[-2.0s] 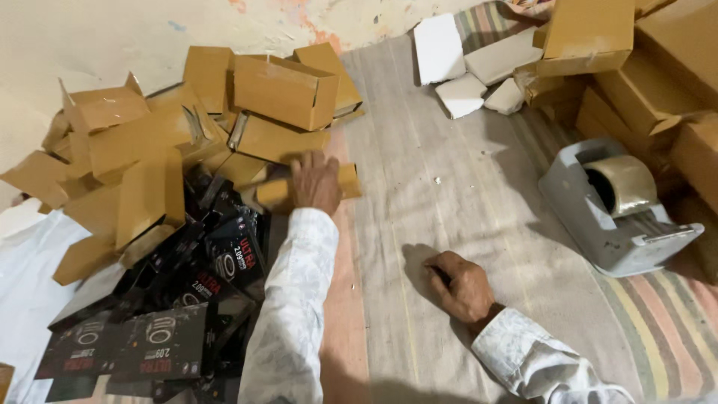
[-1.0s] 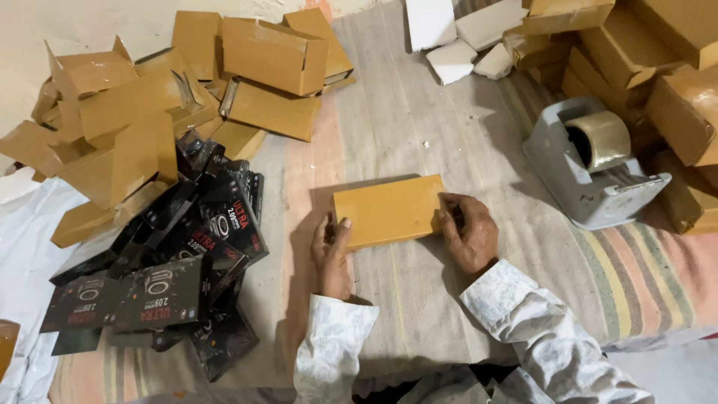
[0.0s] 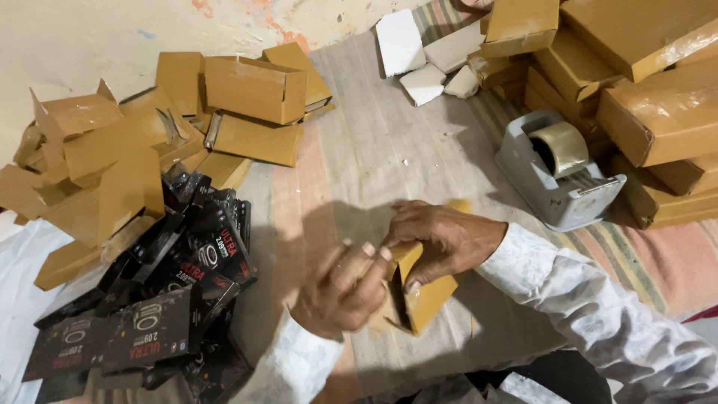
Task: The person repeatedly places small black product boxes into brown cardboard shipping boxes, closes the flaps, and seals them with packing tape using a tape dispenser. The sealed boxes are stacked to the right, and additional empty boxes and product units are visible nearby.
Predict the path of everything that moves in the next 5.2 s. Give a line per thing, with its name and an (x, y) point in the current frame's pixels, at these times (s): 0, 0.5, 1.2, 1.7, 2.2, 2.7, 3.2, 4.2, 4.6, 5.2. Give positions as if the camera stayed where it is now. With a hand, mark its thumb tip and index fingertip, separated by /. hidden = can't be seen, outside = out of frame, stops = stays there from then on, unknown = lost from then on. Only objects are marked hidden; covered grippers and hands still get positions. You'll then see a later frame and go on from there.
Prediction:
flat brown cardboard box: (424, 281) (400, 237) (410, 225) (393, 230) (378, 233) (391, 229) (403, 226) (419, 233) (417, 236) (420, 227)
black smartwatch product box: (147, 329) (147, 329) (147, 329) (147, 329) (133, 326) (146, 310) (159, 261) (361, 207) (401, 225) (415, 215)
left hand: (387, 278)/(369, 280) (392, 228)/(377, 209) (379, 225)/(384, 216) (348, 229)/(371, 210) (187, 327)/(151, 303) (187, 318)/(163, 292) (135, 313)/(103, 314) (318, 226)/(304, 192) (403, 238)/(383, 208) (361, 228)/(367, 179)
right hand: (415, 294)/(385, 259) (413, 242)/(419, 209) (426, 208)/(449, 179) (419, 207)/(413, 185) (399, 218)/(405, 186) (422, 199)/(413, 177) (437, 196)/(417, 181) (447, 199)/(420, 182) (452, 205)/(416, 188) (471, 196)/(437, 180)

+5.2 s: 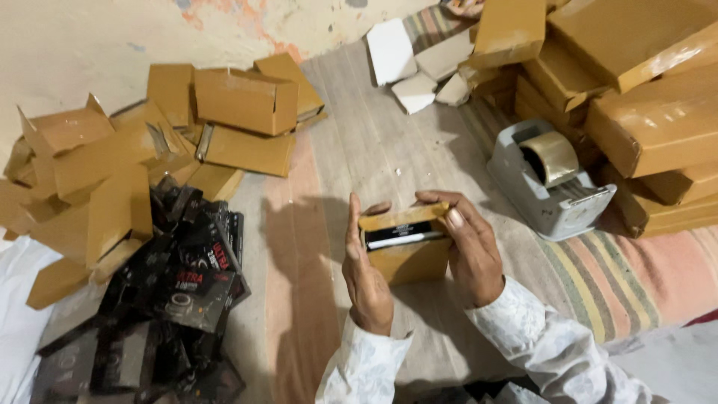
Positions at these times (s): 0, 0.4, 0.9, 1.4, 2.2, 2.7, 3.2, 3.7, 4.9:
flat brown cardboard box: (406, 248) (404, 251) (408, 252) (409, 246) (414, 228) stops
left hand: (348, 248)/(355, 198) (367, 242)/(372, 210) (373, 237)/(385, 228) (404, 246)/(387, 229) (470, 250)/(478, 186) (532, 220)/(529, 209) (555, 225)/(529, 219) (556, 227)/(530, 223) (557, 226)/(528, 225)
right hand: (457, 215)/(424, 198) (443, 214)/(415, 205) (438, 224)/(420, 218) (438, 233)/(422, 225) (577, 229)/(577, 216) (579, 183)/(584, 183) (576, 185)/(584, 212) (579, 185)/(583, 194) (609, 208)/(612, 207)

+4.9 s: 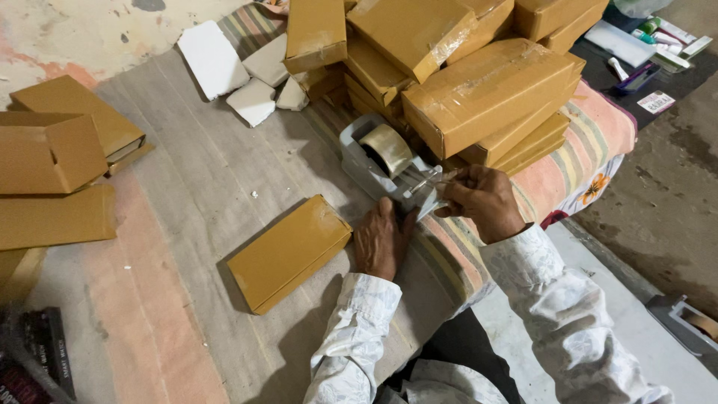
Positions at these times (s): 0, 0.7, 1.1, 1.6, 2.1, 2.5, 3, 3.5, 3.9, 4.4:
flat brown cardboard box: (289, 254) (289, 254) (289, 254) (281, 253) (281, 301) (278, 314) (256, 299) (266, 304) (273, 296) (270, 299)
strip of clear packing tape: (432, 182) (433, 199) (422, 214) (431, 235) (376, 270) (326, 286) (283, 255) (245, 269) (258, 268) (260, 285)
left hand: (413, 208)/(391, 213) (409, 210)/(389, 213) (413, 212)/(388, 214) (375, 226)/(346, 209) (320, 332)/(299, 259) (324, 339)/(290, 271) (306, 299)/(228, 258) (263, 307)/(203, 266) (254, 279)/(226, 279) (235, 301)/(228, 304)
right hand: (444, 185)/(447, 182) (446, 196)/(451, 184) (432, 205)/(430, 202) (450, 240)/(451, 214) (386, 278)/(368, 223) (329, 288)/(324, 229) (334, 283)/(341, 223) (296, 279)/(279, 239) (272, 283)/(282, 238) (258, 289)/(285, 260)

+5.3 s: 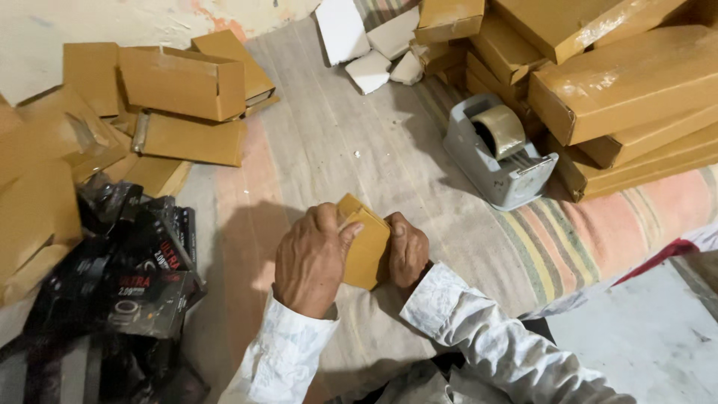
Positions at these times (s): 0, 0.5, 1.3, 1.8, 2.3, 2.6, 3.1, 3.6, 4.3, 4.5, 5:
flat brown cardboard box: (361, 242) (355, 240) (369, 239) (357, 217) (362, 222) (362, 220) (360, 219) (361, 217) stops
left hand: (365, 221)/(337, 214) (325, 219)/(310, 206) (390, 267)/(355, 225) (355, 219)/(335, 201) (348, 196)/(338, 203) (348, 196)/(340, 200) (348, 194)/(339, 200) (347, 193)/(339, 198) (346, 197)/(342, 195) (348, 205)/(347, 197) (349, 205)/(344, 192)
right hand: (404, 219)/(384, 228) (363, 203)/(376, 203) (386, 256)/(383, 211) (369, 227)/(370, 189) (356, 199)/(372, 187) (355, 198)/(371, 189) (356, 196)/(371, 185) (368, 195)/(375, 184) (365, 195)/(366, 184) (357, 200)/(356, 188) (356, 200)/(357, 187)

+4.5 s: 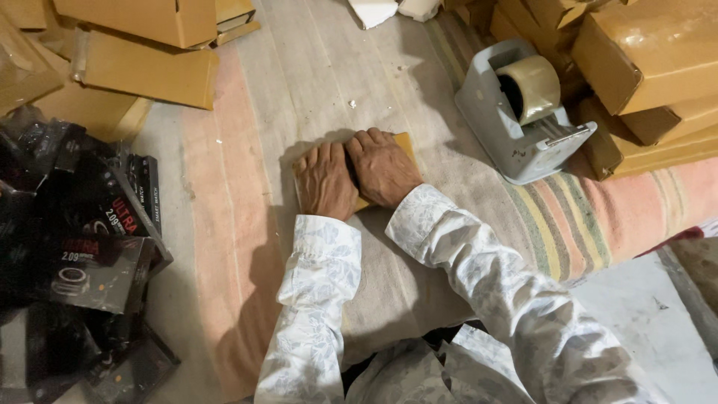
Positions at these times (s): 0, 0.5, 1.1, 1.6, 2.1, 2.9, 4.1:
flat brown cardboard box: (356, 175) (356, 176) (358, 185) (352, 180) (355, 192) (362, 191) (359, 182)
left hand: (341, 167)/(341, 158) (342, 167)/(337, 151) (357, 203)/(332, 161) (347, 216)/(336, 177) (338, 206)/(315, 182) (345, 163)/(334, 164) (347, 160)/(335, 158)
right hand: (353, 163)/(352, 148) (351, 162)/(353, 147) (360, 204)/(362, 150) (379, 213)/(370, 167) (409, 192)/(396, 161) (350, 165)/(367, 150) (354, 161)/(368, 149)

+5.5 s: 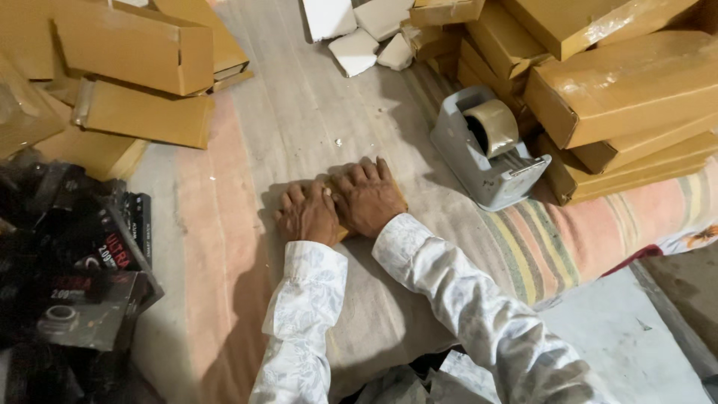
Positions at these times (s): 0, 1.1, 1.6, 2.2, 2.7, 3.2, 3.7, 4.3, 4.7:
flat brown cardboard box: (342, 209) (348, 207) (347, 211) outside hidden hidden hidden hidden hidden
flat brown cardboard box: (146, 114) (146, 114) (146, 114) (146, 114) (146, 114) (146, 114) (164, 114) (309, 226) (298, 241)
left hand: (328, 192)/(320, 184) (361, 248)/(325, 188) (278, 220)/(281, 191) (295, 210)/(301, 209) (298, 216)/(299, 214) (238, 174)/(228, 166) (198, 125)/(201, 137) (321, 252)/(335, 261) (264, 293)/(268, 313)
right hand: (336, 200)/(338, 177) (359, 209)/(378, 169) (390, 199)/(388, 202) outside (454, 211)/(438, 204) (326, 232)/(326, 224) (328, 232)/(329, 226) (370, 194)/(370, 186) (363, 201)/(361, 207)

